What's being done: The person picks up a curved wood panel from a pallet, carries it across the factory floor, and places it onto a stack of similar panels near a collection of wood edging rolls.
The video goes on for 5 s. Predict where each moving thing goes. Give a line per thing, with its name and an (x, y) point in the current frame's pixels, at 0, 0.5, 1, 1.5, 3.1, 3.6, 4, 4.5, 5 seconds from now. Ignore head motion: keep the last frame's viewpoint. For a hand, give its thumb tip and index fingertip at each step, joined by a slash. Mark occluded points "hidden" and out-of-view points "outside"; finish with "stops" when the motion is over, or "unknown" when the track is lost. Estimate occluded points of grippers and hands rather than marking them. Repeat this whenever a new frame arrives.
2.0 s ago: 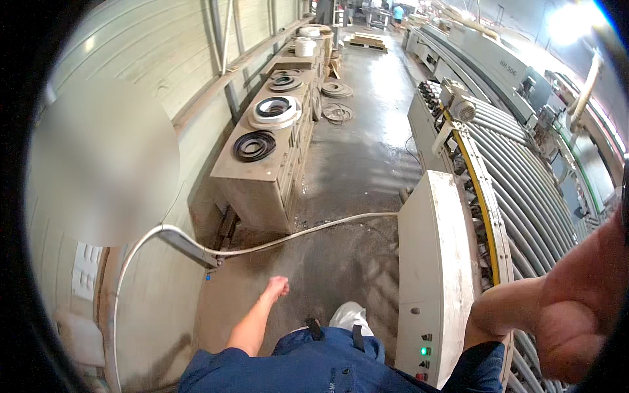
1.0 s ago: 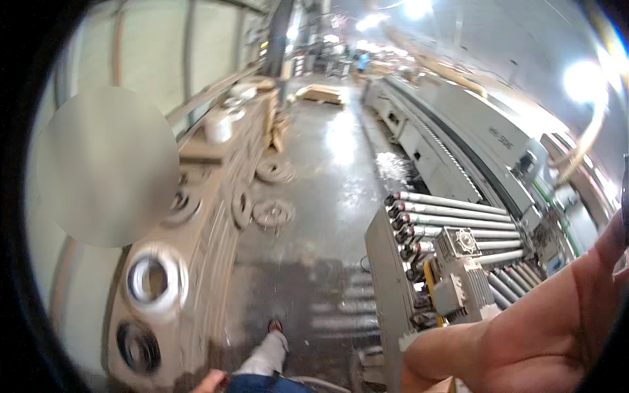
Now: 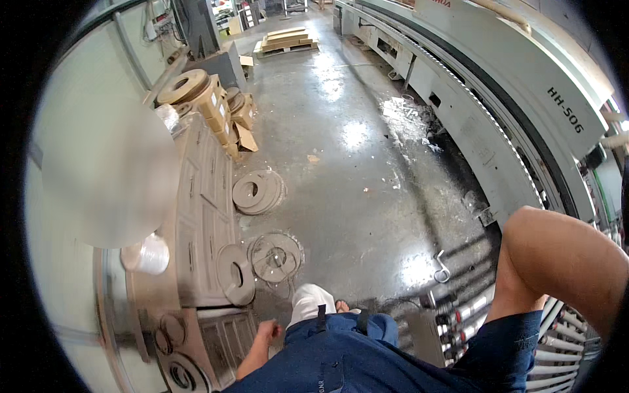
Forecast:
left hand: (277, 321)/(279, 325) (264, 203)/(265, 207) (285, 114)/(285, 117) (284, 112)/(286, 113) (314, 40)/(314, 41) (324, 35)/(323, 36) (319, 34)/(318, 34) (304, 35)/(304, 39) (304, 34)/(304, 37)
right hand: (592, 318)/(620, 231) (374, 41)/(377, 33) (351, 18)/(353, 15) outside (349, 38)/(349, 39) (350, 25)/(350, 27) (345, 21)/(345, 23) (341, 18)/(342, 20) (339, 17)/(340, 18)

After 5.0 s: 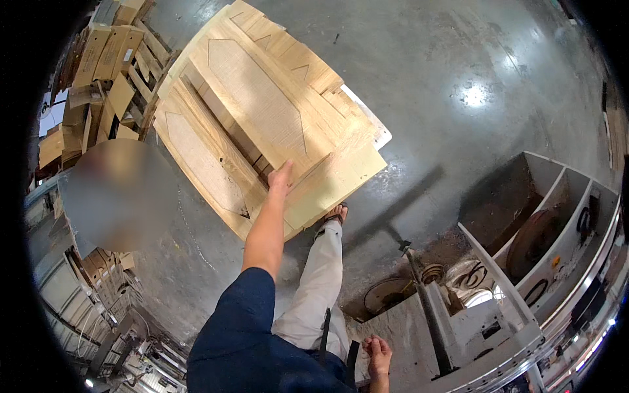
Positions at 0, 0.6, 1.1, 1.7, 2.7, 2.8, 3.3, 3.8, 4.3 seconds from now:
light wood panel with woven cane inlay: (258, 96) (263, 74) (532, 126) hidden hidden hidden hidden hidden hidden
left hand: (292, 160)/(290, 165) (225, 118)/(233, 113) (555, 82)/(528, 78) unknown
right hand: (376, 339)/(372, 338) (414, 318)/(410, 313) (523, 165)/(501, 162) unknown

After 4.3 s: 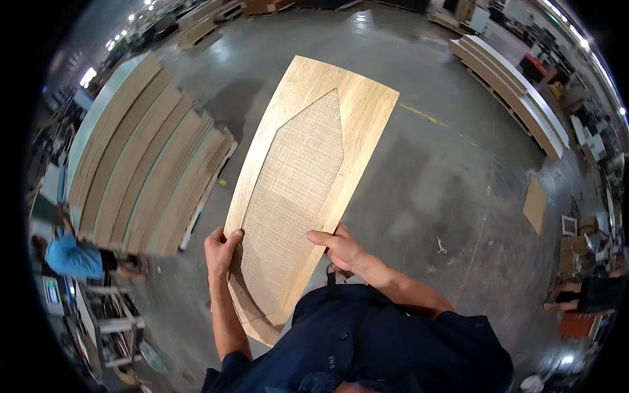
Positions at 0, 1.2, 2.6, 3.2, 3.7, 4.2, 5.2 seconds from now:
light wood panel with woven cane inlay: (290, 201) (277, 23) (209, 46) (180, 44) (172, 40) (164, 47) (156, 45)
left hand: (239, 233)/(232, 240) (251, 55)/(249, 59) (208, 42)/(212, 44) (184, 41)/(185, 43) (172, 38)/(174, 39) (164, 43)/(165, 44) (155, 41)/(156, 43)
right hand: (311, 236)/(305, 223) (288, 33)/(291, 32) (218, 39)/(220, 40) (187, 37)/(188, 36) (192, 26)/(194, 22) (184, 32)/(187, 32) (172, 37)/(174, 38)

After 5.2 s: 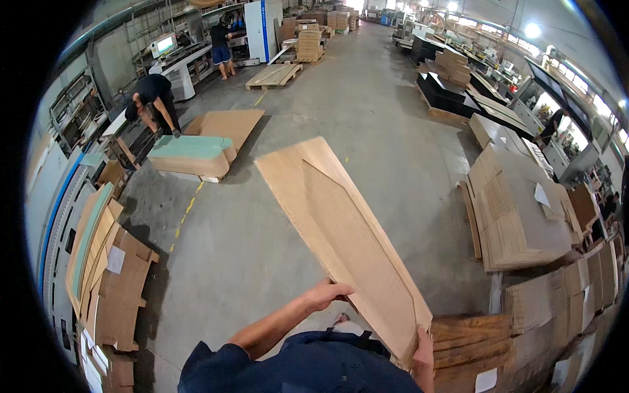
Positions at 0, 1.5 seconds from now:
light wood panel with woven cane inlay: (356, 246) (360, 78)
left hand: (348, 289)/(352, 281) (350, 70)/(349, 73)
right hand: (416, 331)/(413, 328) (413, 102)/(413, 106)

